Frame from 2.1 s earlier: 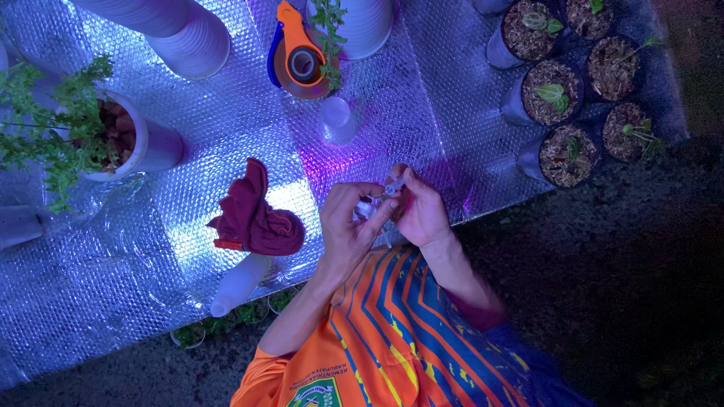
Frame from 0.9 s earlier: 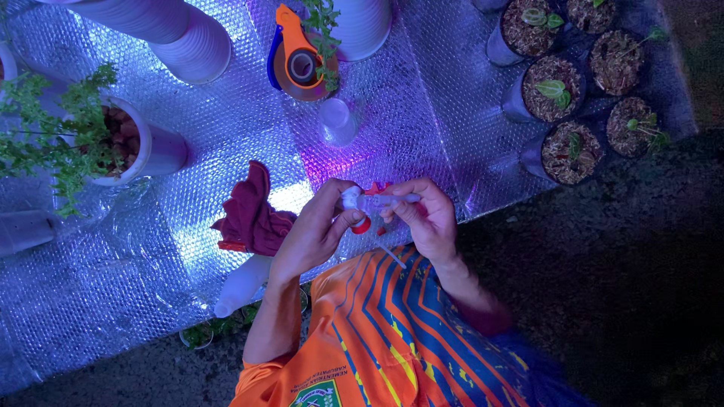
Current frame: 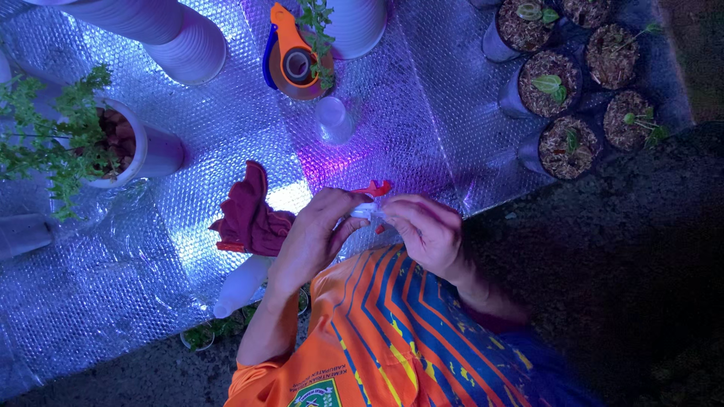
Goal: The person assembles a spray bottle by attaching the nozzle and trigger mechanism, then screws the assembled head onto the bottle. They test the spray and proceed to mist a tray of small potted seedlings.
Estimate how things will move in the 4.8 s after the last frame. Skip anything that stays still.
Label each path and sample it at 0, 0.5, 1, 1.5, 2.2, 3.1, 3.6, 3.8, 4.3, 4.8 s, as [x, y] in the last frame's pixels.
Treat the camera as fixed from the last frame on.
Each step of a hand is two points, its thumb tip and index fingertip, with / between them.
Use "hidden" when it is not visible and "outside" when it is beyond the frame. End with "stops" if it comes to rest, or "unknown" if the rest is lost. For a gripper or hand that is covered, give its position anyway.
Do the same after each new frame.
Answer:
white sprayer head with red collar and dip tube: [361, 211] [356, 216] [358, 223] [356, 220] [337, 209] [345, 216] [335, 178] [370, 191] [400, 212] [402, 211]
translucent sprayer nozzle tube: [379, 209] [375, 217] [375, 220] [376, 218] [370, 208] [379, 222] [343, 154] [344, 168] [376, 200] [378, 200]
left hand: [369, 224]/[366, 203] [362, 227]/[361, 206] [360, 236]/[362, 216] [357, 234]/[356, 215] [349, 222]/[348, 202] [358, 231]/[360, 213] [347, 172]/[335, 164] [331, 186]/[343, 177] [363, 198]/[364, 187] [367, 197]/[367, 185]
right hand: [393, 214]/[391, 208] [383, 222]/[387, 214] [374, 226]/[376, 226] [383, 226]/[386, 218] [371, 230]/[366, 197] [372, 225]/[369, 222] [348, 207]/[355, 153] [362, 199]/[357, 173] [384, 237]/[362, 217] [383, 234]/[374, 218]

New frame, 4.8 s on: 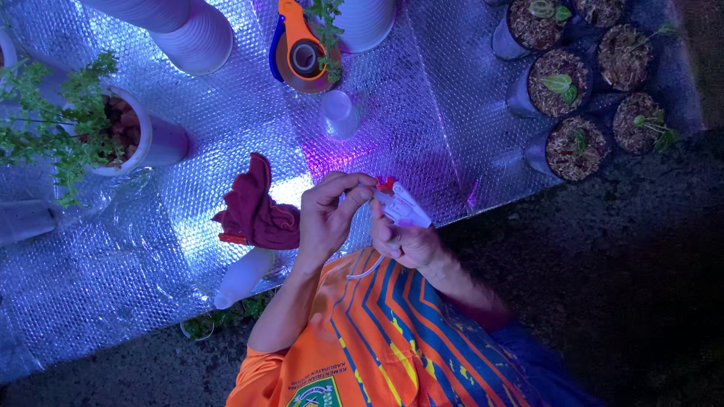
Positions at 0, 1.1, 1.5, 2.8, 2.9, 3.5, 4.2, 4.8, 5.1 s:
white sprayer head with red collar and dip tube: [405, 208] [477, 176] [451, 182] [421, 183] [418, 184] [413, 202] stops
red sprayer trigger: [386, 184] [386, 184] [384, 169] [368, 181] [370, 182] [371, 183] [378, 191] [380, 202] [381, 202]
translucent sprayer nozzle tube: [381, 196] [459, 154] [426, 170] [389, 180] [386, 182] [381, 189] hidden hidden hidden
left hand: [370, 192]/[371, 180] [355, 164]/[353, 154] [382, 176]/[381, 163] [364, 185]/[363, 162] [366, 186]/[366, 163] [364, 189]/[370, 172] [372, 198]/[375, 175] [379, 209]/[379, 181] [379, 210]/[377, 181]
right hand: [385, 230]/[376, 214] [476, 167]/[456, 163] [444, 182]/[442, 168] [427, 179]/[419, 172] [420, 182]/[414, 176] [408, 209]/[417, 196] [407, 205]/[412, 192] [405, 210]/[408, 197] [407, 206]/[407, 196]

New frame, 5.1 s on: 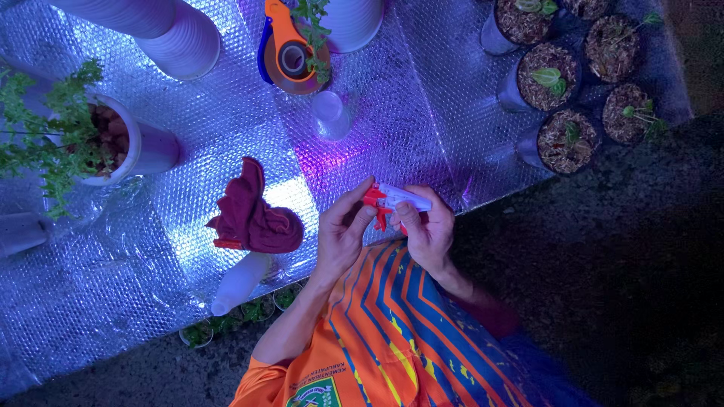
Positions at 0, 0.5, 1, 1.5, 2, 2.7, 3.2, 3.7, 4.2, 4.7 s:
white sprayer head with red collar and dip tube: [403, 200] [404, 198] [406, 199] [388, 218] [377, 217] [381, 241] [382, 249] [370, 234] [378, 259] [374, 270]
red sprayer trigger: [376, 202] [380, 205] [383, 205] [363, 208] [361, 213] hidden hidden [336, 221] [347, 250] [350, 259]
left hand: [375, 210]/[371, 180] [377, 210]/[372, 179] [378, 212]/[376, 180] [361, 209]/[364, 195] [357, 218]/[360, 205] [374, 240]/[383, 228] [390, 263]/[391, 247] [349, 213]/[348, 209] [353, 257]/[337, 226] [344, 263]/[345, 258]
right hand: [402, 204]/[402, 194] [406, 198]/[403, 190] [410, 196]/[406, 193] [388, 222]/[383, 208] [383, 215]/[363, 210] [393, 229]/[370, 222] [412, 206]/[384, 223] [388, 207]/[362, 223] [382, 261]/[372, 249] [376, 265]/[367, 255]

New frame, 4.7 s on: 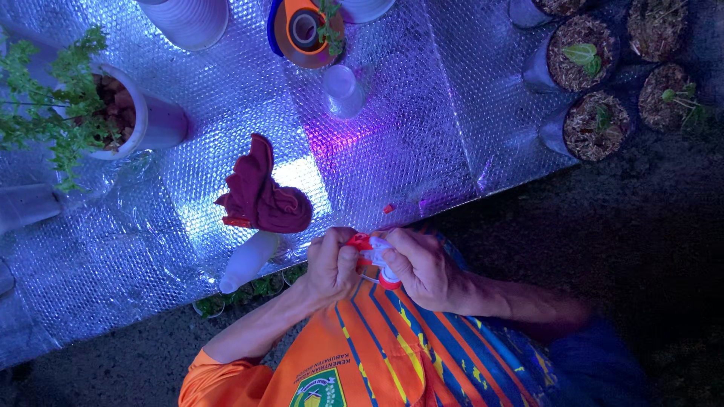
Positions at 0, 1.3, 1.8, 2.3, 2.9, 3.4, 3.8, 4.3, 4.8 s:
white sprayer head with red collar and dip tube: [382, 254] [377, 237] [370, 245] [376, 243] [379, 237] [390, 214] [395, 203] [397, 198] [404, 207]
red sprayer trigger: [359, 242] [350, 227] [347, 233] [353, 234] [357, 232] [312, 189] [328, 189] [335, 194] [349, 210]
translucent sprayer nozzle tube: hidden [358, 231] hidden hidden [364, 230] [357, 197] [367, 186] [363, 180] [379, 199]
left hand: [352, 247]/[353, 241] [333, 223]/[350, 218] [338, 220]/[359, 223] [350, 226]/[363, 220] [352, 220]/[365, 200] [284, 166]/[303, 152] [302, 168]/[318, 160] [356, 186]/[338, 146] [383, 207]/[380, 194]
right hand: [385, 250]/[376, 239] [380, 232]/[381, 224] [371, 239]/[378, 243] [379, 230]/[378, 236] [380, 222]/[381, 229] [392, 194]/[392, 202] [402, 183]/[399, 192] [404, 179]/[399, 188] [414, 186]/[409, 203]

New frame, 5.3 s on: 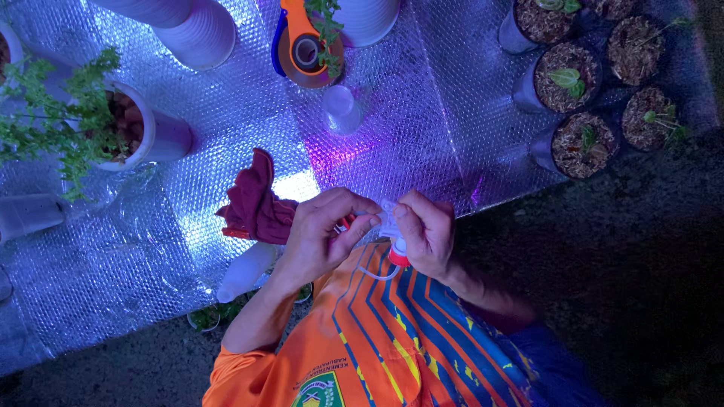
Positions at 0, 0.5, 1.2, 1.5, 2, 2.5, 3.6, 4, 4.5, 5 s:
white sprayer head with red collar and dip tube: [393, 224] [396, 213] [392, 217] [393, 220] [396, 209] [388, 209] [365, 208] [380, 191] stops
red sprayer trigger: [344, 223] [348, 222] [345, 221] [344, 221] [342, 220] [322, 205] [332, 205] [339, 193] [347, 186] [344, 187]
translucent sprayer nozzle tube: [377, 218] [379, 210] [373, 218] [376, 220] [368, 207] [361, 208] [343, 204] [356, 188] stops
left hand: [375, 221]/[375, 213] [382, 214]/[378, 206] [372, 227]/[360, 222] [374, 235]/[364, 223] [370, 235]/[359, 204] [300, 199]/[319, 173] [318, 207]/[339, 188] [335, 188]/[324, 159] [335, 184]/[335, 166] [337, 186]/[335, 165]
right hand: [401, 204]/[399, 214] [401, 193]/[398, 203] [395, 205]/[400, 207] [395, 205]/[402, 211] [398, 192]/[402, 201] [392, 196]/[397, 201] [371, 200]/[376, 204] [382, 169]/[381, 178] [378, 160]/[379, 168] [379, 168]/[378, 173]

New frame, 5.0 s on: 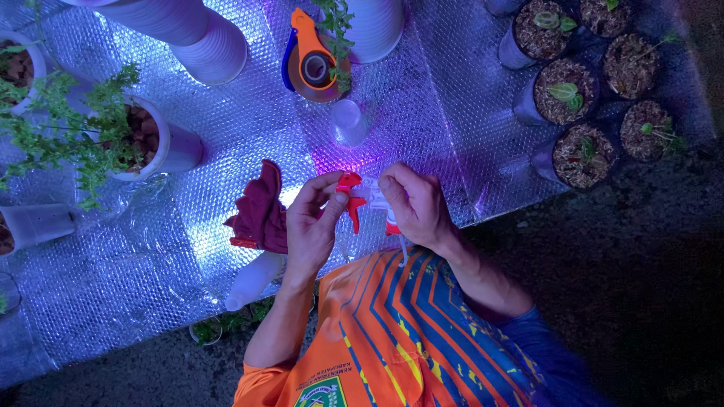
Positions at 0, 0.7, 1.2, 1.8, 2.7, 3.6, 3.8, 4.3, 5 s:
white sprayer head with red collar and dip tube: [381, 198] [386, 203] [401, 223] [396, 246] [392, 285] [387, 297] [385, 298] [410, 276] [404, 233]
red sprayer trigger: [351, 197] [332, 193] [359, 204] [357, 227] [363, 266] [362, 282] [358, 280] [343, 262] [334, 250]
translucent sprayer nozzle tube: [362, 192] [361, 199] [372, 230] [367, 258] [363, 299] [361, 308] [360, 309] [380, 289] [370, 235]
left hand: [343, 196]/[342, 176] [322, 189]/[318, 166] [352, 200]/[360, 187] [354, 227]/[361, 221] [360, 264]/[371, 261] [363, 295]/[366, 264] [363, 292]/[361, 271] [334, 266]/[350, 252] [355, 243]/[353, 235]
right hand: [385, 179]/[384, 184] [385, 186]/[387, 187] [387, 205]/[386, 204] [378, 228]/[382, 236] [376, 266]/[375, 276] [371, 280]/[375, 288] [372, 280]/[376, 289] [394, 254]/[394, 266] [396, 229]/[390, 222]

